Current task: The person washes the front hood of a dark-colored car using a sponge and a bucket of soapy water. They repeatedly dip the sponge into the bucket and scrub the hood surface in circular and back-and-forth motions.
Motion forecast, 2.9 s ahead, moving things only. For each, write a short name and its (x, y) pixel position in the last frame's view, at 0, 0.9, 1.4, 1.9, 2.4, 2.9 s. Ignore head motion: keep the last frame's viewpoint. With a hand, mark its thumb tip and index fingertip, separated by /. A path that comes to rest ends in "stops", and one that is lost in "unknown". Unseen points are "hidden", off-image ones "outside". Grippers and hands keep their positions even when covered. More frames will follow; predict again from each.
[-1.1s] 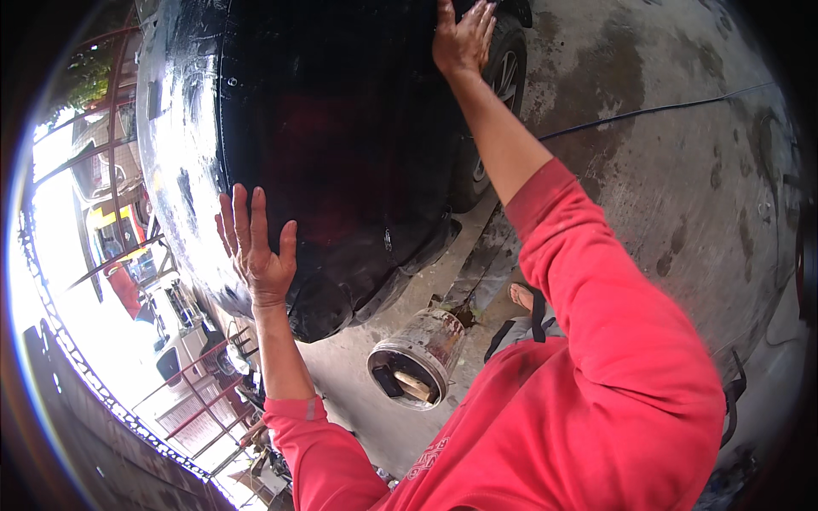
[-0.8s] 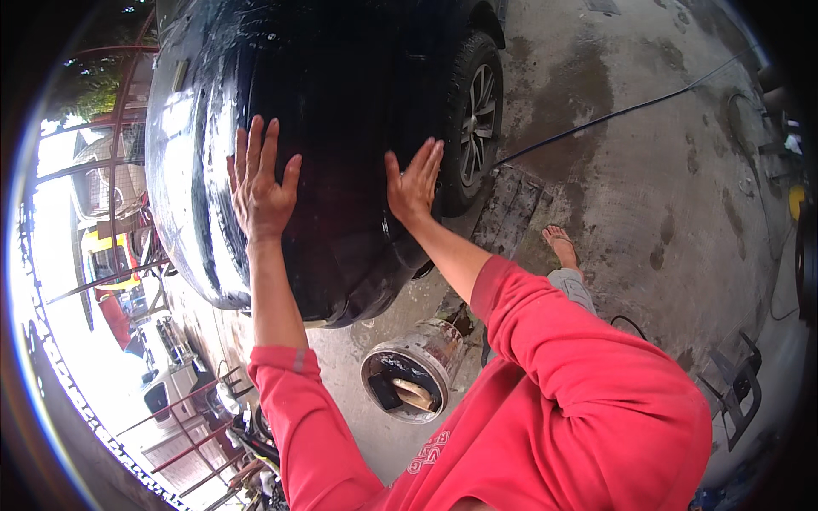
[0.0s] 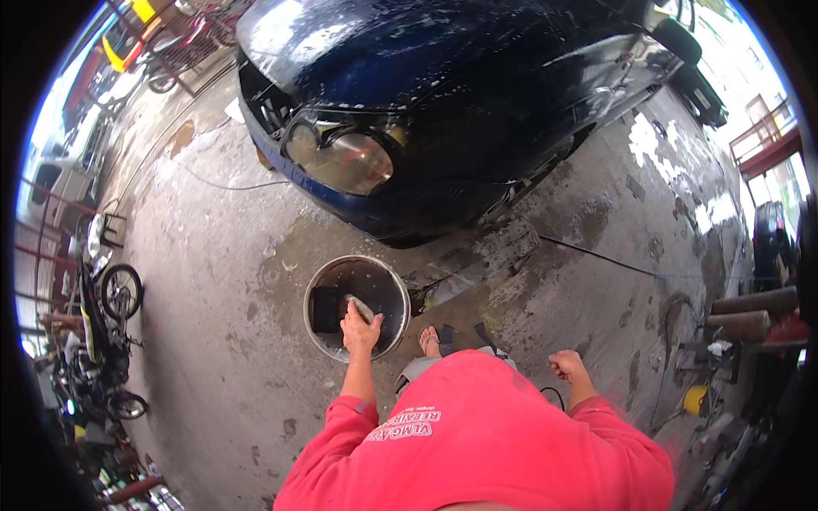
wooden-handled sanding block with black pad: (362, 312) (353, 318) (332, 311) (351, 316) (368, 290) (396, 128)
left hand: (381, 316)/(349, 302) (334, 305)/(341, 308) (309, 307)/(321, 298) (349, 312)/(343, 300) (365, 291)/(351, 290) (384, 140)/(360, 142)
right hand: (552, 357)/(555, 355) (442, 161)/(443, 116) (436, 140)/(424, 91) (428, 144)/(427, 94) (398, 89)/(395, 60) (446, 122)/(437, 88)

